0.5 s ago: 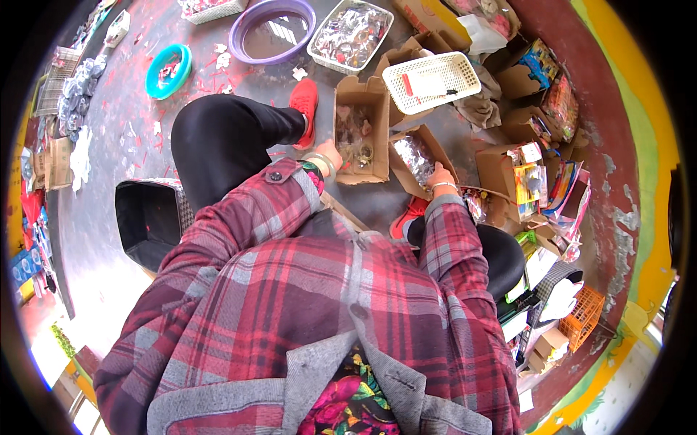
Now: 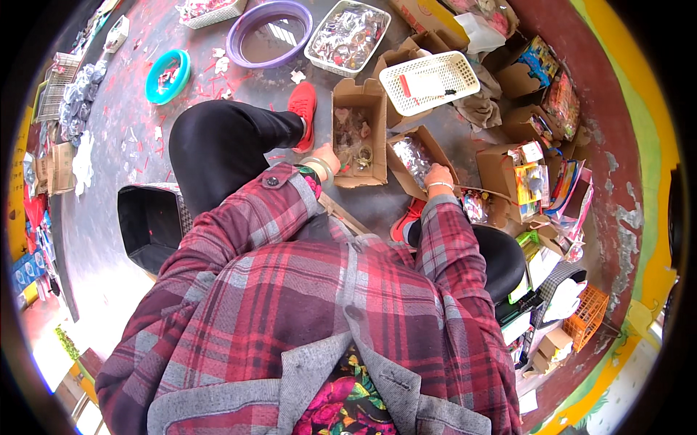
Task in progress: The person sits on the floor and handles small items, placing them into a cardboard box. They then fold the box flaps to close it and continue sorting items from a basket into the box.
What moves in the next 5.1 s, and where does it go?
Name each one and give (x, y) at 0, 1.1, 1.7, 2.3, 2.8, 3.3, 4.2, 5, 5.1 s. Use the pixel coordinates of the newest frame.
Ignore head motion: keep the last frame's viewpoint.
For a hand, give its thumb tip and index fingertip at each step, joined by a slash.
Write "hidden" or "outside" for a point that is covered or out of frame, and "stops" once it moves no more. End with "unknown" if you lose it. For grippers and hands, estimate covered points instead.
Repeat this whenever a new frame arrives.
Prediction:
left hand: (327, 162)/(326, 154) (335, 136)/(318, 118) (305, 2)/(319, 1) outside (357, 5)/(366, 7) (360, 7)/(373, 10) outside/(364, 1) outside outside
right hand: (431, 173)/(433, 166) (451, 129)/(448, 128) (424, 165)/(427, 155) (426, 163)/(427, 165) (437, 166)/(437, 163) (444, 172)/(441, 168) (444, 144)/(440, 136) (423, 141)/(421, 143) (435, 148)/(437, 154)

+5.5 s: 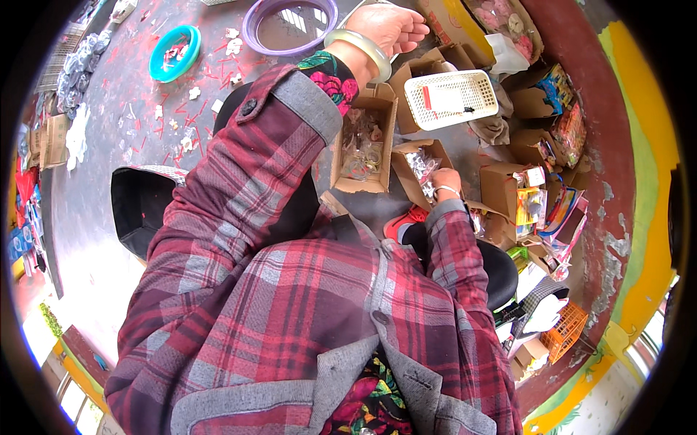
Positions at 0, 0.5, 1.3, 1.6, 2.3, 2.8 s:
clear packet with pink and white trinket: (429, 185) (379, 137) hidden hidden hidden hidden
small clear plastic packet: hidden hidden hidden hidden (442, 174) (358, 144)
left hand: (412, 13)/(420, 20) (404, 12)/(414, 17) (413, 16)/(420, 20) (407, 18)/(416, 22) (409, 15)/(419, 21) (397, 15)/(409, 20)
right hand: (433, 169)/(436, 173) (389, 142)/(388, 146) (428, 183)/(432, 181) (428, 182)/(437, 178) (449, 173)/(450, 177) (366, 153)/(365, 160)

